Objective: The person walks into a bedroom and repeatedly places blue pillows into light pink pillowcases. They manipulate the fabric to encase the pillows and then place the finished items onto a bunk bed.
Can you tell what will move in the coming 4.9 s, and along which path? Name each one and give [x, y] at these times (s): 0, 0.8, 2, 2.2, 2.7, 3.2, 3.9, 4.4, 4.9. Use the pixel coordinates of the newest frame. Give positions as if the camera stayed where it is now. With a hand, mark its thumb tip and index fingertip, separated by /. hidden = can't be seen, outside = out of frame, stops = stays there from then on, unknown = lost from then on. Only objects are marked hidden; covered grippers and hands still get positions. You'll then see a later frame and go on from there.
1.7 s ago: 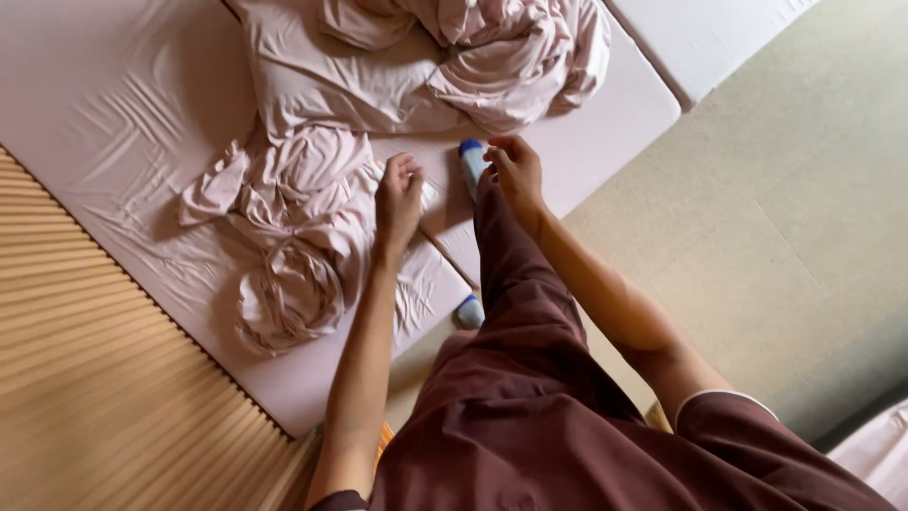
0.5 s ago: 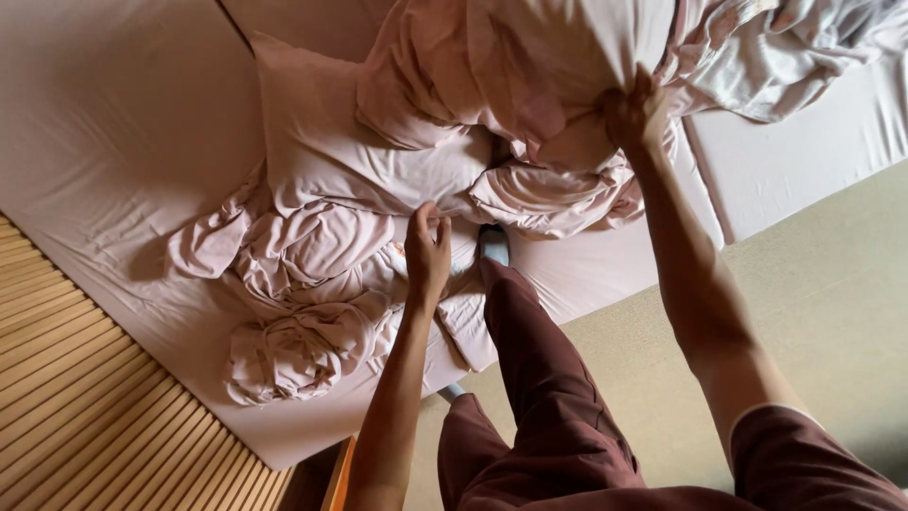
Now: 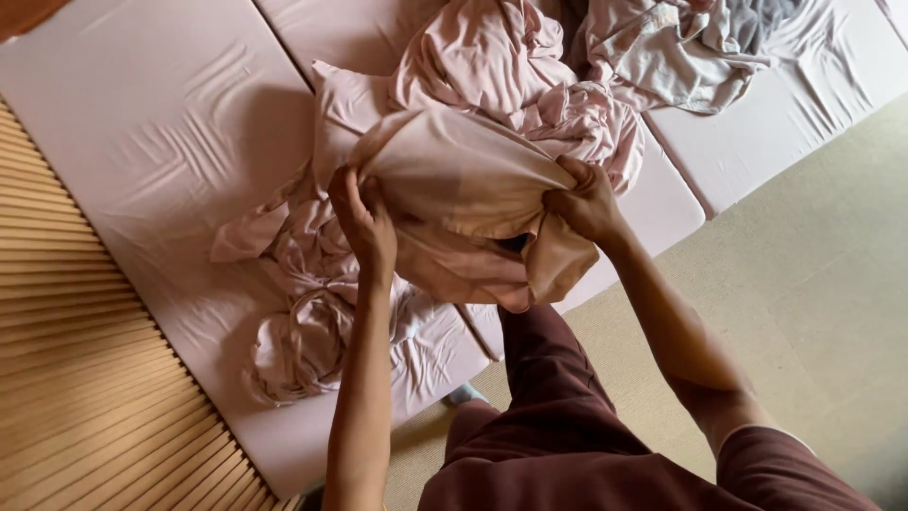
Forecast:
blue pillow with sailboat print: hidden [522, 426] [693, 390] [674, 359] [662, 329] [599, 325] [621, 442] [578, 510] outside
light pink pillowcase: [468, 206] [472, 463] [640, 503] [588, 434] [557, 378] [535, 339] [425, 465] [389, 374] [605, 240]
left hand: [374, 181]/[360, 163] [492, 395]/[494, 407] [690, 438]/[654, 381] [612, 439]/[607, 395] [519, 431]/[534, 401] [467, 310]/[474, 302] [547, 390]/[530, 384] [365, 342]/[348, 342] [550, 292]/[519, 272]
right hand: [539, 208]/[544, 193] [520, 425]/[503, 387] [746, 360]/[719, 372] [750, 337]/[698, 327] [788, 271]/[737, 254] [738, 351]/[696, 348] [531, 455]/[559, 382] [613, 480]/[627, 471] outside

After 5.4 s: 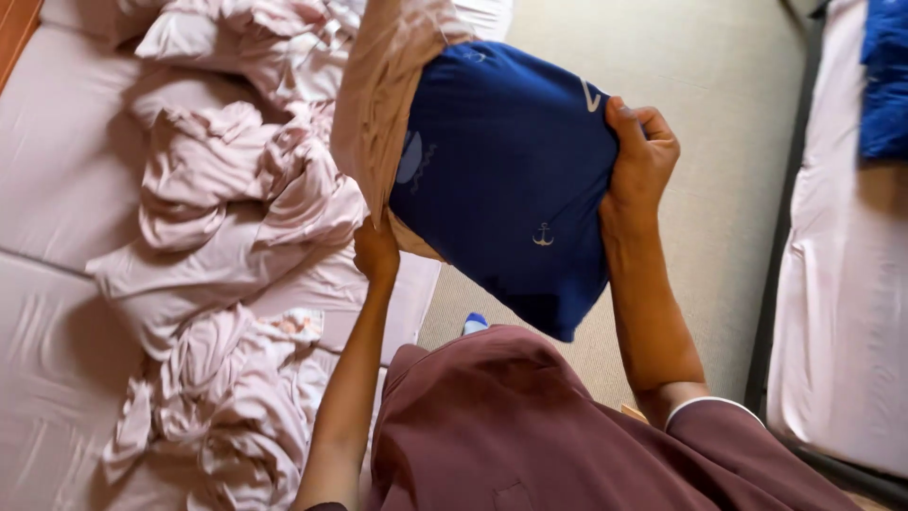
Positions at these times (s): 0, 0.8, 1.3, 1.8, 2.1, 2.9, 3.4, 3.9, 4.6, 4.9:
blue pillow with sailboat print: [504, 185] [555, 162] [567, 66] [492, 191] [449, 260] [295, 401] [208, 376] [311, 280] [564, 179] [639, 184]
light pink pillowcase: [380, 99] [465, 84] [428, 38] [352, 224] [323, 351] outside [130, 507] [237, 411] stops
left hand: [387, 206]/[375, 210] [563, 55]/[566, 32] outside [391, 190]/[365, 183] [320, 395]/[311, 396] outside outside [249, 390]/[220, 387] [473, 197]/[472, 190] [580, 144]/[574, 141]
right hand: [612, 101]/[621, 130] [544, 109]/[578, 75] [524, 49]/[551, 15] [457, 186]/[443, 168] [430, 281]/[417, 270] [301, 372]/[294, 363] [245, 367]/[241, 354] [352, 335]/[347, 317] [659, 234]/[669, 201] [768, 181]/[783, 163]

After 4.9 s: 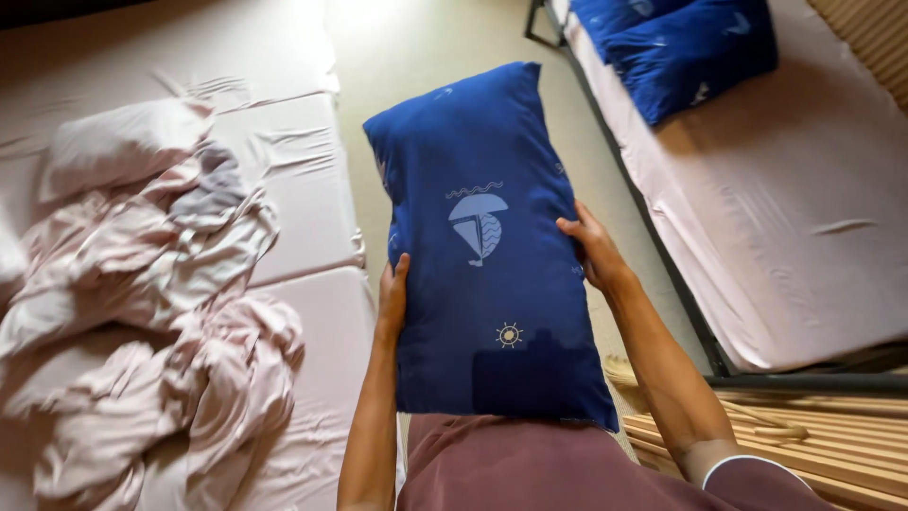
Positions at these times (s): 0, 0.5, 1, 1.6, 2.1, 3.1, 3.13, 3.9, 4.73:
blue pillow with sailboat print: [485, 248] [537, 181] [636, 153] [745, 86] [730, 97] [730, 97] [730, 97] [730, 97] hidden
left hand: [405, 255]/[407, 249] [494, 114]/[493, 120] [627, 61]/[626, 67] outside [661, 37]/[654, 41] [449, 195]/[450, 196] [445, 207]/[446, 207] [348, 346]/[351, 346] outside
right hand: [549, 219]/[559, 194] [613, 144]/[618, 146] [709, 125]/[711, 149] [818, 63]/[843, 86] [698, 79]/[707, 88] [492, 129]/[486, 135] [484, 137]/[478, 143] [357, 253]/[355, 259] [218, 464]/[224, 465]

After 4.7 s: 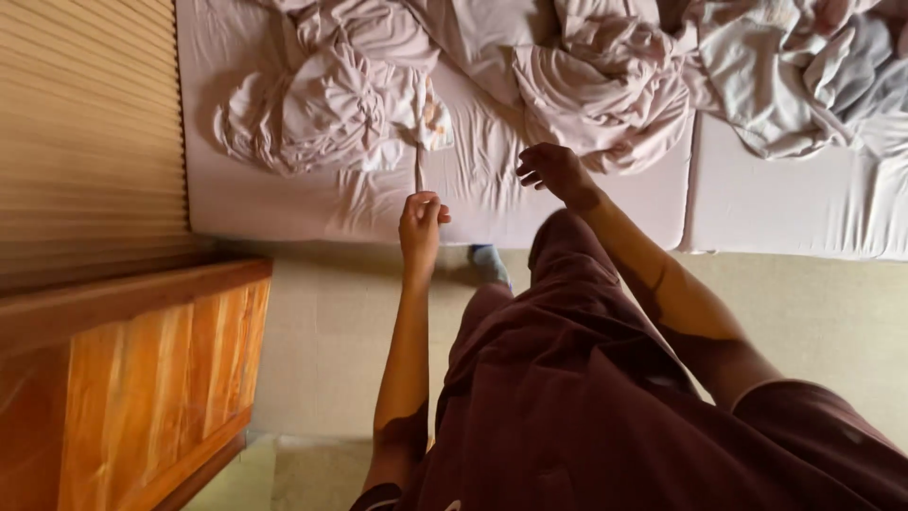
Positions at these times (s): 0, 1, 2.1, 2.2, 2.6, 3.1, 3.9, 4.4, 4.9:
blue pillow with mf logo: hidden hidden hidden hidden hidden [467, 164] [655, 175] [563, 159] [654, 72]
light pink pillowcase: [475, 43] [485, 66] outside [486, 14] [429, 124] [455, 120] [601, 185] [488, 196] [554, 74]
left hand: [436, 202]/[435, 198] [440, 41]/[438, 49] [479, 58]/[469, 61] [454, 58]/[449, 54] [438, 35]/[424, 29] [463, 52]/[445, 18] [664, 39]/[629, 73] [516, 54]/[498, 56] [580, 211]/[587, 153]
right hand: [522, 160]/[518, 159] [507, 81]/[516, 83] outside outside [439, 115]/[467, 41] [525, 43]/[521, 95] [605, 169]/[686, 145] [564, 143]/[594, 155] [743, 41]/[707, 60]

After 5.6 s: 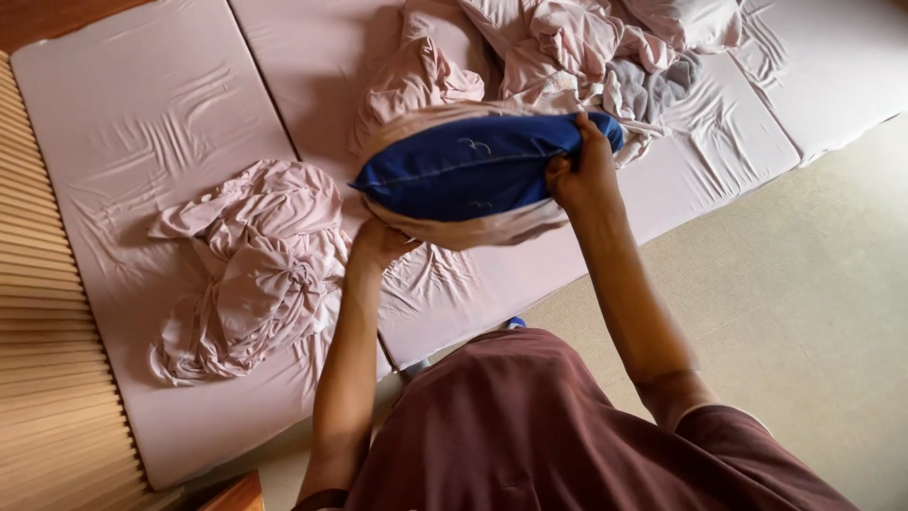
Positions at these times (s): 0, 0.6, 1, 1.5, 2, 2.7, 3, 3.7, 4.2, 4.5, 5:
blue pillow with mf logo: [475, 168] [484, 254] [466, 254] [507, 199] [511, 173] [470, 204] [477, 197] [515, 215] [509, 244] [506, 236] [448, 231]
light pink pillowcase: [447, 227] [412, 257] [387, 258] [410, 237] [373, 131] [285, 188] [296, 154] [403, 108] [374, 182] [313, 203] [330, 291]
left hand: [376, 195]/[392, 206] [417, 178]/[418, 180] [368, 192]/[363, 219] [401, 166]/[352, 153] [358, 168]/[357, 170] [406, 169]/[400, 156] [403, 196]/[386, 153] [415, 169]/[419, 154] [419, 187]/[416, 182] [306, 175]/[301, 173] [262, 275]/[260, 282]
right hand: [586, 113]/[577, 133] [436, 234]/[471, 187] [406, 244]/[418, 210] [510, 169]/[553, 122] [589, 131]/[627, 103] [408, 254]/[431, 195] [409, 192]/[440, 170] [514, 146]/[535, 134] [436, 225]/[461, 196] [394, 234]/[428, 228] [471, 195]/[496, 207]

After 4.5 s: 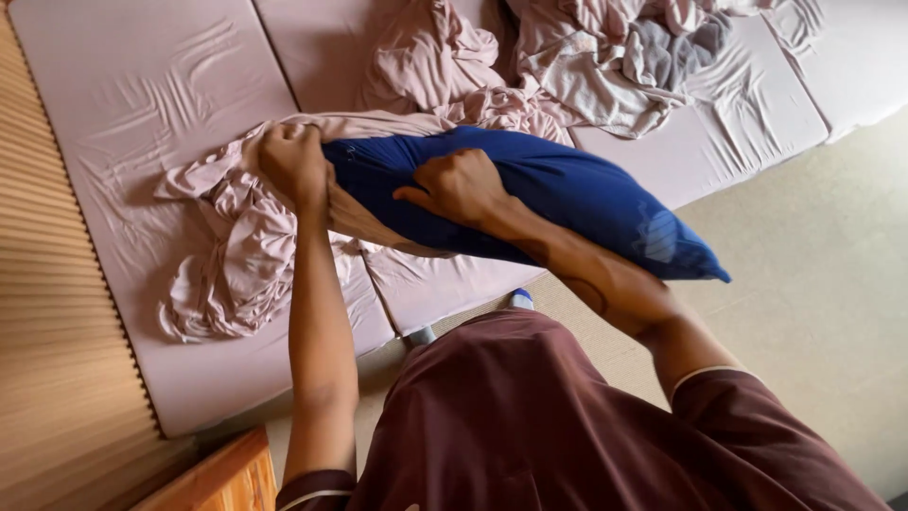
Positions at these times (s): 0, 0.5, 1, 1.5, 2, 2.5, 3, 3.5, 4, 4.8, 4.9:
blue pillow with mf logo: [518, 199] [466, 192] [447, 136] [531, 160] [702, 237] [797, 362] outside outside outside stops
light pink pillowcase: [319, 163] [337, 255] [250, 197] [261, 214] [261, 214] hidden hidden hidden hidden hidden hidden
left hand: [312, 131]/[307, 129] [269, 236]/[267, 244] [181, 248]/[144, 262] [384, 205]/[386, 192] [657, 205]/[627, 195] [892, 316]/[854, 319] outside outside outside [854, 261]/[846, 257] [826, 250]/[819, 245]
right hand: [402, 194]/[437, 189] [483, 155]/[508, 169] [482, 107]/[503, 129] [620, 149]/[616, 171] [851, 348]/[857, 316] [895, 472]/[890, 478] outside outside outside outside outside

